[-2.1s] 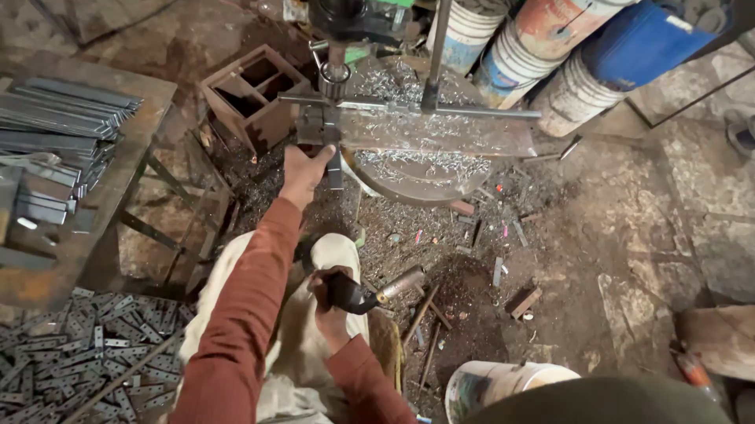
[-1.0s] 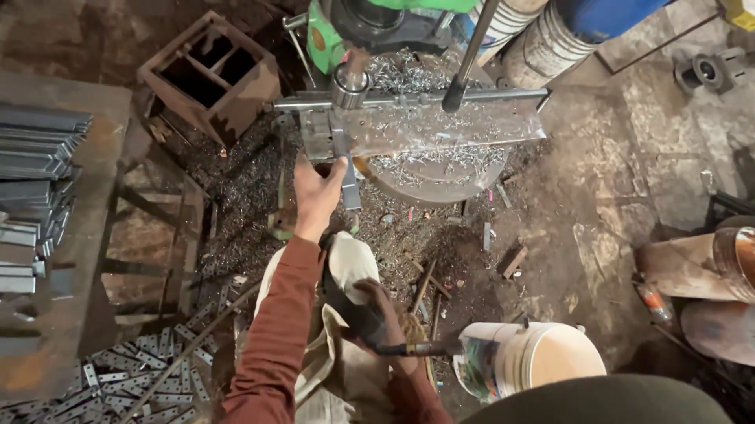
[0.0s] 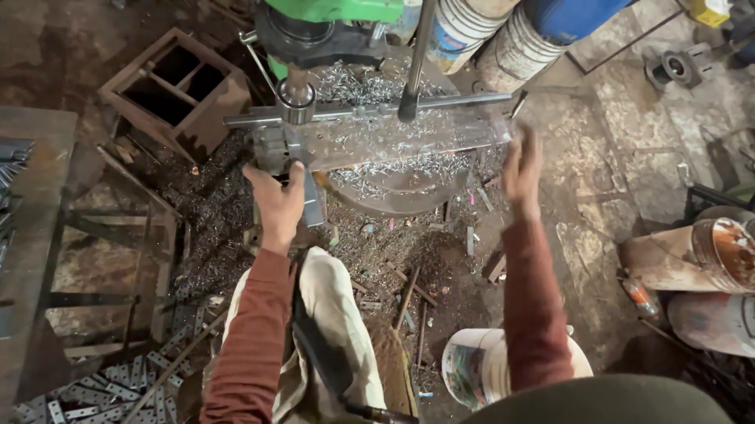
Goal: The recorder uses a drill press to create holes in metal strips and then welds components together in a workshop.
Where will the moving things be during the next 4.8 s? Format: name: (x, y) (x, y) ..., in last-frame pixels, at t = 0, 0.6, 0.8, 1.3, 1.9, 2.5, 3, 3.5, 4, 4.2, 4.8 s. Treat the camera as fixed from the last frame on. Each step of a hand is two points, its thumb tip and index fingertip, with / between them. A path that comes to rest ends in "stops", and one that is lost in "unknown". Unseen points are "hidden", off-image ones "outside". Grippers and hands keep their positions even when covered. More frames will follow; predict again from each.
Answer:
left hand: (297, 164)/(257, 154) (294, 159)/(267, 158) (292, 161)/(267, 158) (297, 165)/(271, 159) (295, 161)/(270, 152) (303, 158)/(293, 157) (297, 153)/(290, 153) (299, 152)/(292, 153) (303, 157)/(294, 155) (309, 154)/(303, 155) (306, 153)/(296, 147)
right hand: (516, 139)/(519, 121) (469, 86)/(474, 90) (468, 88)/(472, 84) (472, 97)/(477, 104) (471, 101)/(474, 92) (503, 141)/(529, 144) (525, 125)/(513, 127) (520, 125)/(512, 129) (514, 121)/(508, 126) stops

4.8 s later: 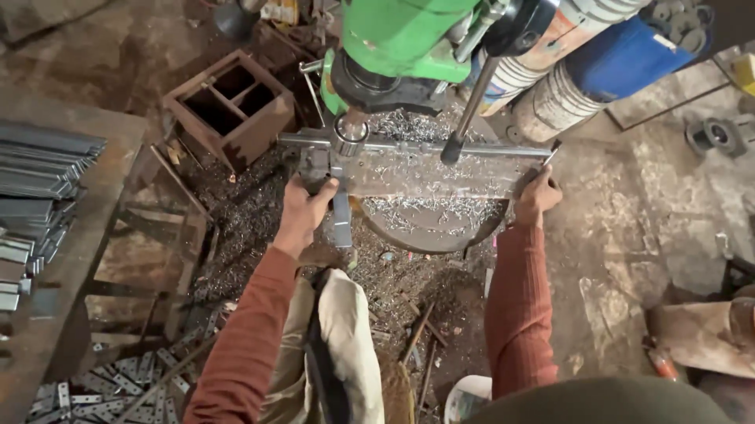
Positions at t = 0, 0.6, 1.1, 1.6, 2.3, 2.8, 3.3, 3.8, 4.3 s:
flat metal strip: (341, 212) (339, 213) (336, 209) (340, 215) (328, 212) (326, 196) (332, 186) stops
drill press feed handle with black grip: (468, 113) (468, 113) (468, 113) (468, 113) (479, 85) (489, 83) (483, 85) (464, 80) (475, 83)
left hand: (336, 183)/(326, 175) (335, 181)/(318, 175) (331, 177)/(316, 167) (335, 182)/(322, 173) (333, 179)/(321, 168) (336, 171)/(320, 166) (344, 184)/(359, 194) stops
right hand: (550, 163)/(542, 171) (515, 134)/(517, 135) (510, 136)/(521, 138) (542, 109)/(548, 102) (456, 98)/(462, 85) (474, 65)/(475, 66) (463, 69)/(467, 67) (448, 69)/(451, 61) (452, 66)/(459, 64)

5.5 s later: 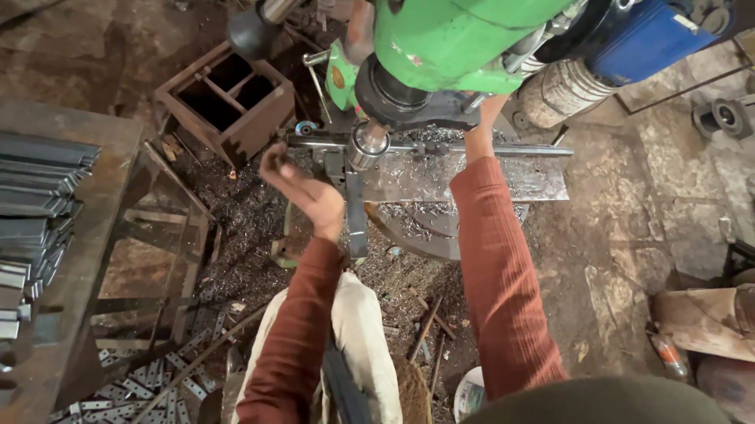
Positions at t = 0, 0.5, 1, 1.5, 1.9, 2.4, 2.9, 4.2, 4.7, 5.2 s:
steel jig plate with guide rod: (436, 173) (431, 183) (421, 178) (430, 174) (424, 168) (430, 165) (430, 172) stops
drill press feed handle with black grip: (495, 97) (490, 100) (471, 84) (483, 79) (466, 73) (469, 73) (481, 72) (488, 99) stops
left hand: (281, 172)/(288, 169) (199, 204)/(214, 196) (170, 237)/(183, 225) (172, 241)/(180, 226) (260, 180)/(252, 173) (267, 172)/(253, 166) (355, 203)/(369, 214) (353, 207)/(366, 211) stops
right hand: (470, 70)/(488, 68) (473, 85)/(489, 76) (453, 87)/(454, 79) (460, 88)/(458, 81) (446, 82)/(443, 84) (451, 89)/(446, 89) (462, 74)/(461, 69) (457, 76)/(480, 68) (462, 74)/(481, 71) (463, 72)/(483, 69)

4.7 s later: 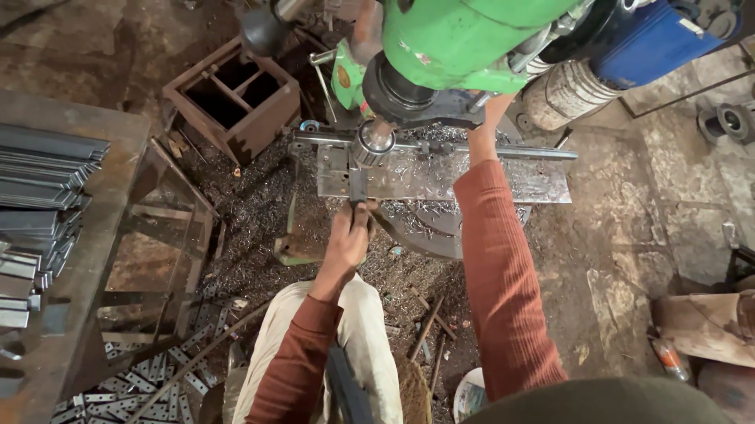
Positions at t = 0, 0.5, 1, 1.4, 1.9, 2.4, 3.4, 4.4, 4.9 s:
right hand: (473, 71)/(493, 68) (475, 69)/(495, 66) (472, 70)/(489, 63) (474, 71)/(493, 63) (459, 74)/(474, 65) (480, 86)/(498, 71) (594, 179)/(599, 172) (602, 183)/(598, 188) (588, 172)/(592, 195)

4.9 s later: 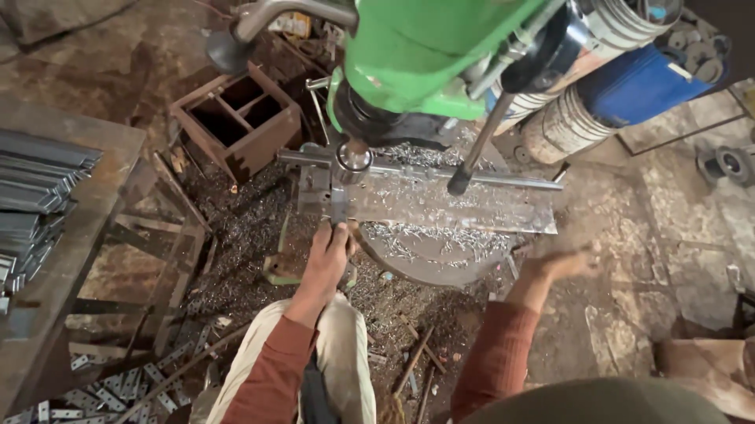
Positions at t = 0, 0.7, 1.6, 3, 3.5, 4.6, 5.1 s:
flat metal strip: (339, 221) (338, 218) (337, 206) (335, 215) stops
drill press feed handle with black grip: (481, 141) (481, 141) (489, 118) (494, 109) (500, 107) (488, 98) (493, 107)
bent steel lever with black knob: (228, 51) (228, 51) (228, 51) (228, 51) (241, 18) (261, 47) (272, 11)
left hand: (342, 224)/(353, 228) (341, 216)/(354, 219) (345, 211)/(361, 212) (229, 147)/(255, 117) (254, 55)/(264, 16) outside outside
right hand: (587, 208)/(593, 232) (450, 153)/(501, 122) (497, 85)/(508, 75) (476, 84)/(505, 75) (491, 80)/(498, 69) (476, 73)/(488, 61) (495, 83)/(498, 71)

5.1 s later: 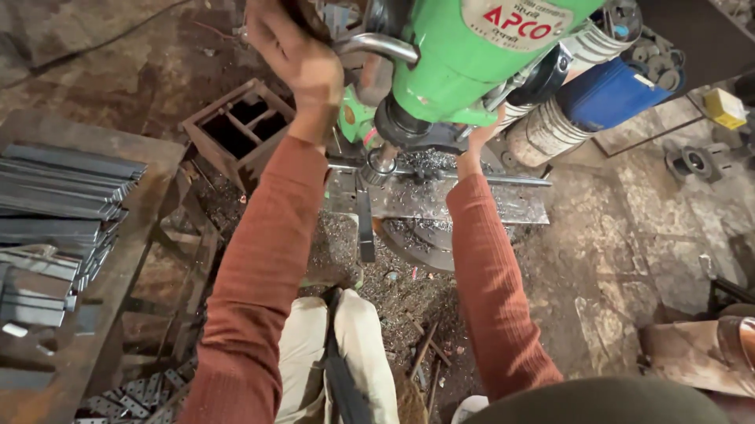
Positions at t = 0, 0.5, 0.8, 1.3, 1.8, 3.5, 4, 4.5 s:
flat metal strip: (365, 224) (365, 224) (365, 224) (365, 224) (351, 218) (344, 217) stops
steel jig plate with guide rod: (434, 197) (434, 197) (434, 197) (427, 185) (427, 186) (420, 184) stops
drill press feed handle with black grip: (491, 118) (478, 107) (469, 108) (469, 108) (469, 108) (463, 97) stops
bent steel lever with black knob: (309, 41) (302, 30) hidden hidden hidden hidden hidden (277, 33)
left hand: (275, 6)/outside (291, 17)/(286, 9) (297, 157)/(282, 144) (327, 181)/(321, 163) (334, 180)/(324, 162) (327, 187)/(295, 179) unknown
right hand: (489, 96)/(490, 85) (455, 105)/(467, 88) (435, 206)/(455, 200) (368, 275)/(380, 258) (343, 229)/(338, 225) (448, 94)/(449, 99) stops

